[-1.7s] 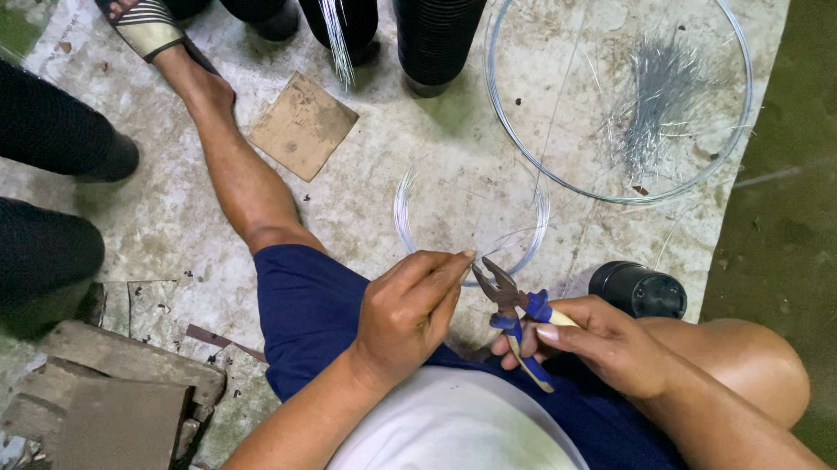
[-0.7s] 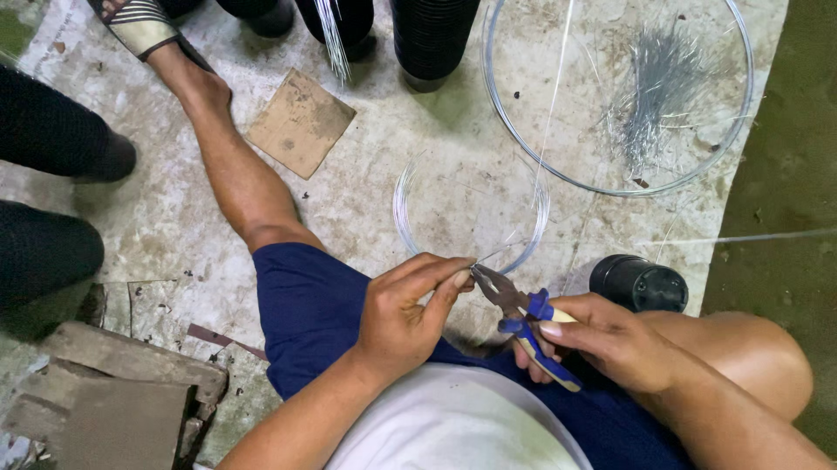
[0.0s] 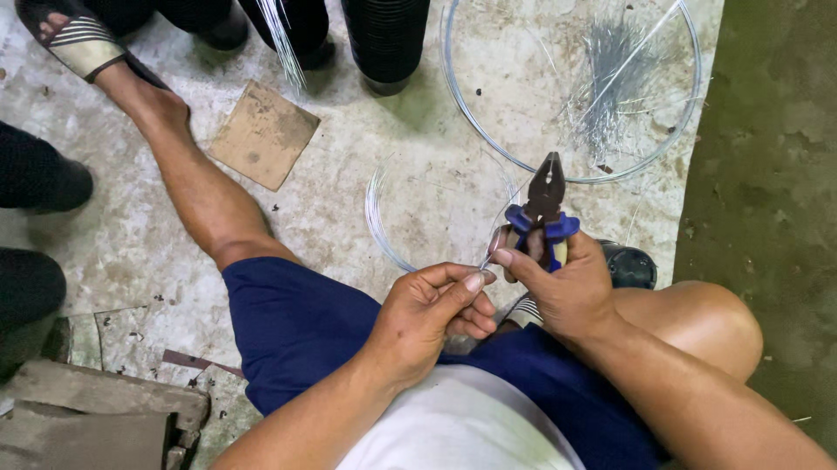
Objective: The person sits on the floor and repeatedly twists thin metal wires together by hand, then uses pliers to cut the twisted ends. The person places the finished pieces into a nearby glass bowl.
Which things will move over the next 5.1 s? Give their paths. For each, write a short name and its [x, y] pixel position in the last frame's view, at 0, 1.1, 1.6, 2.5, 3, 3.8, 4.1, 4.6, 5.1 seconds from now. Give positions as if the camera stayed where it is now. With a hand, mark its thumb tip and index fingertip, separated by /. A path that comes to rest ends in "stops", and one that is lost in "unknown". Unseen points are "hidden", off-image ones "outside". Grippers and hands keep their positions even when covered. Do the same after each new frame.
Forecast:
blue and cream handled pliers: [543, 215] [537, 235] [506, 279] [504, 292] [510, 298] [502, 282] stops
twisted thin metal wires: [487, 261] [480, 264] [452, 255] [461, 261] [466, 265] [446, 248] [453, 245] stops
left hand: [472, 280]/[489, 284] [465, 280]/[471, 268] [439, 280]/[442, 270] [448, 284]/[454, 277] [450, 289]/[461, 290] [430, 277]/[427, 253] [433, 280]/[431, 254] stops
right hand: [499, 253]/[523, 257] [503, 270]/[506, 247] [499, 297]/[494, 278] [497, 307]/[498, 292] [507, 311]/[506, 302] [495, 305]/[487, 284] [489, 305]/[482, 282] [489, 304]/[489, 285] [495, 308]/[496, 298]

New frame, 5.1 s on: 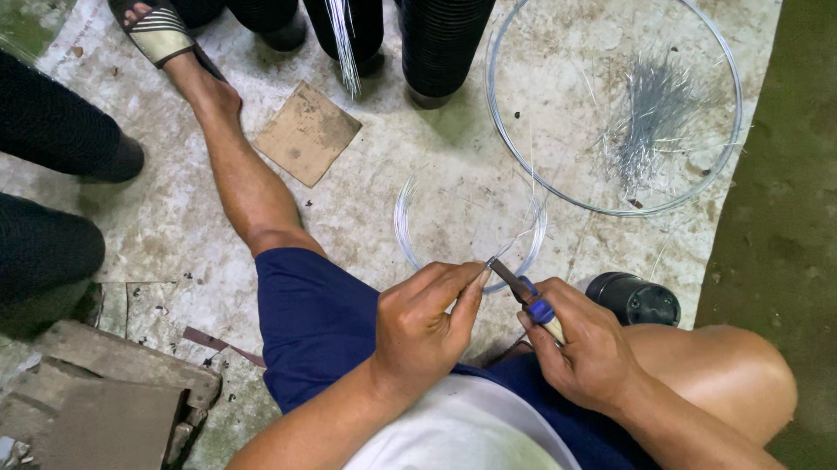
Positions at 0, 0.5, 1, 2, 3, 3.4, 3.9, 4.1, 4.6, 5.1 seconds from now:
left hand: [475, 281]/[479, 264] [476, 276]/[478, 267] [477, 277]/[480, 268] [478, 274]/[489, 279] [472, 272]/[484, 281] [472, 274]/[486, 284] [476, 277]/[479, 270] [473, 277]/[472, 269] [477, 279]/[478, 270] [480, 283]/[485, 276]
right hand: [526, 322]/[527, 312] [514, 322]/[511, 309] [517, 321]/[516, 299] [523, 319]/[524, 298] [519, 318]/[516, 292] [524, 315]/[530, 301] [525, 314]/[521, 293] [520, 317]/[516, 291] [517, 320]/[521, 300] [520, 322]/[524, 308]

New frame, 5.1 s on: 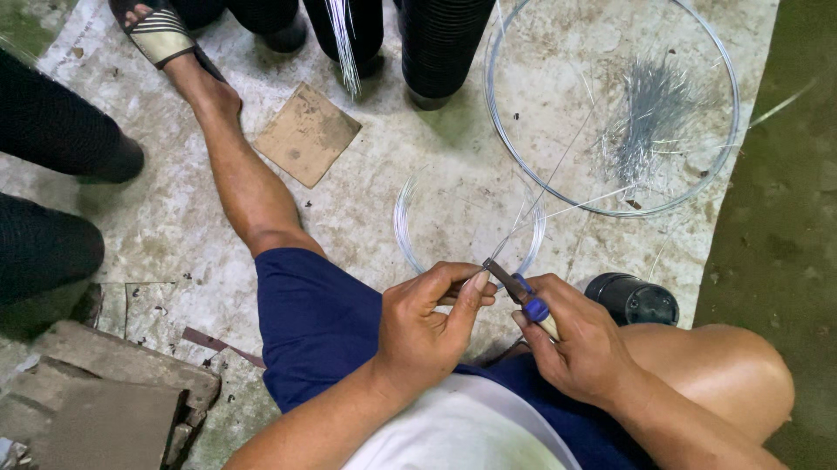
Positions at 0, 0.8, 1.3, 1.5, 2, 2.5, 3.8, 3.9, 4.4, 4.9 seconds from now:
blue and cream handled pliers: [527, 299] [523, 292] [526, 294] [525, 295] [521, 296] [522, 295] [537, 280] [569, 271] [718, 273] [661, 302]
left hand: [480, 281]/[484, 274] [473, 269]/[482, 270] [471, 265]/[481, 275] [470, 264]/[481, 275] [472, 272]/[481, 275] [466, 272]/[479, 277] [468, 270]/[481, 271] [469, 270]/[483, 267] [487, 278]/[495, 276] [502, 281]/[516, 281]
right hand: [520, 319]/[523, 305] [516, 314]/[512, 291] [521, 315]/[530, 304] [524, 317]/[527, 304] [520, 316]/[521, 306] [516, 317]/[517, 301] [538, 306]/[533, 287] [569, 294]/[576, 278] [711, 288]/[730, 275] [624, 323]/[654, 311]

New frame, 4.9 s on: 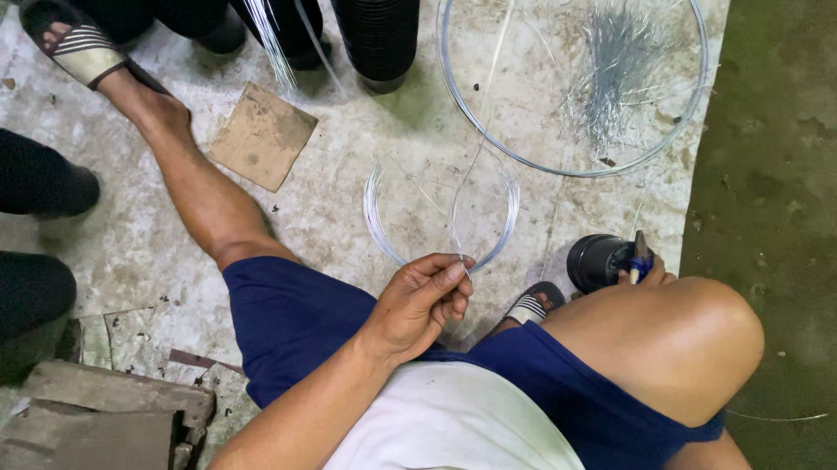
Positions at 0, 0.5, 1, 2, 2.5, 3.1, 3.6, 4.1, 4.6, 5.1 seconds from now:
twisted thin metal wires: [458, 245] [456, 241] [434, 244] [411, 253] [389, 247] [351, 248] [337, 217] [439, 246] [458, 246] [453, 282]
left hand: [454, 270]/[469, 268] [463, 271]/[473, 264] [437, 265]/[447, 254] [399, 239]/[416, 225] [381, 228]/[398, 224] [260, 197]/[277, 187] [254, 183]/[268, 171] [445, 271]/[452, 256] [458, 279]/[462, 277] [471, 291]/[471, 272]
right hand: [605, 287]/[633, 271] [721, 200]/[703, 203] [446, 268]/[447, 279] [436, 284]/[443, 286] [440, 304]/[449, 304] [469, 321]/[477, 315] [480, 281]/[488, 302] [480, 261]/[476, 284] [467, 275]/[461, 254] [549, 205]/[546, 200]

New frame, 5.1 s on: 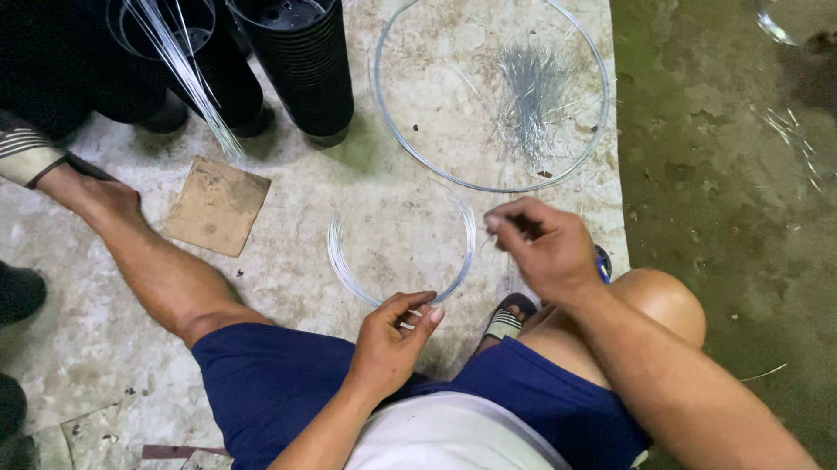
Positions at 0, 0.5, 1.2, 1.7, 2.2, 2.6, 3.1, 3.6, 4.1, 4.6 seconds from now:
thin curved wire strands: hidden hidden hidden hidden hidden [414, 301] [412, 301] [394, 196] [388, 277] [274, 244]
left hand: [439, 316]/[436, 297] [418, 326]/[414, 313] [365, 291]/[374, 263] [251, 137]/[249, 131] [499, 266]/[495, 268] [406, 302]/[409, 301] [405, 298]/[408, 295] [393, 211]/[391, 202] [376, 287]/[379, 272] [252, 232]/[246, 205]
right hand: [491, 224]/[489, 219] [570, 102]/[586, 100] [510, 182]/[514, 148] [566, 167]/[569, 130] [580, 179]/[588, 145] [540, 179]/[533, 135] [533, 181]/[531, 139] [482, 184]/[489, 186] [514, 149]/[510, 117] [488, 176]/[488, 139]

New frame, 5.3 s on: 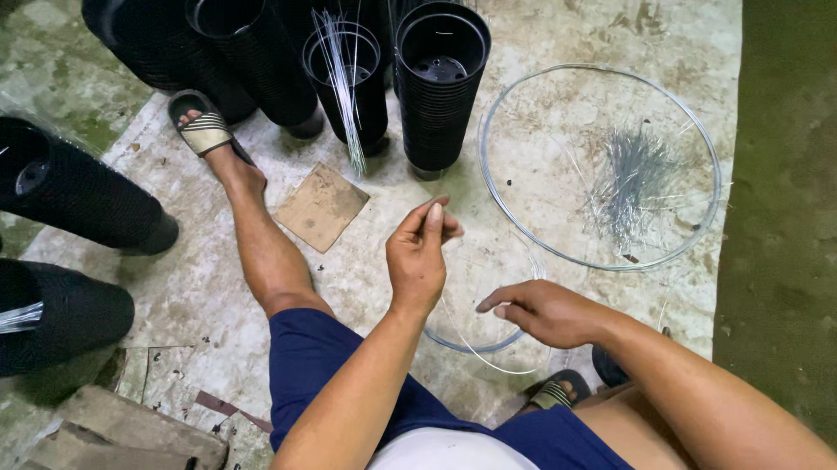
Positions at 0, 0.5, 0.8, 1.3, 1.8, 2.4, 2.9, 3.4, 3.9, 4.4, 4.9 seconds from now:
thin curved wire strands: [451, 228] [496, 224] [497, 231] [458, 275] [463, 282] [480, 282] [481, 279] [553, 254] [508, 253] [512, 265] [505, 265]
left hand: [437, 210]/[448, 200] [483, 242]/[492, 237] [485, 247]/[493, 242] [440, 220]/[455, 216] [418, 229]/[435, 224] [331, 253]/[353, 257] [319, 263]/[340, 259] [347, 222]/[332, 192] [511, 271]/[504, 246] [511, 270]/[511, 270] [501, 268]/[503, 267]
right hand: [494, 309]/[476, 308] [515, 244]/[514, 203] [507, 251]/[500, 215] [477, 300]/[471, 275] [479, 292]/[479, 288] [547, 293]/[556, 287] [550, 292]/[557, 285] [550, 257]/[554, 256] [526, 265]/[531, 262] [521, 279]/[521, 277] [520, 273]/[514, 273]

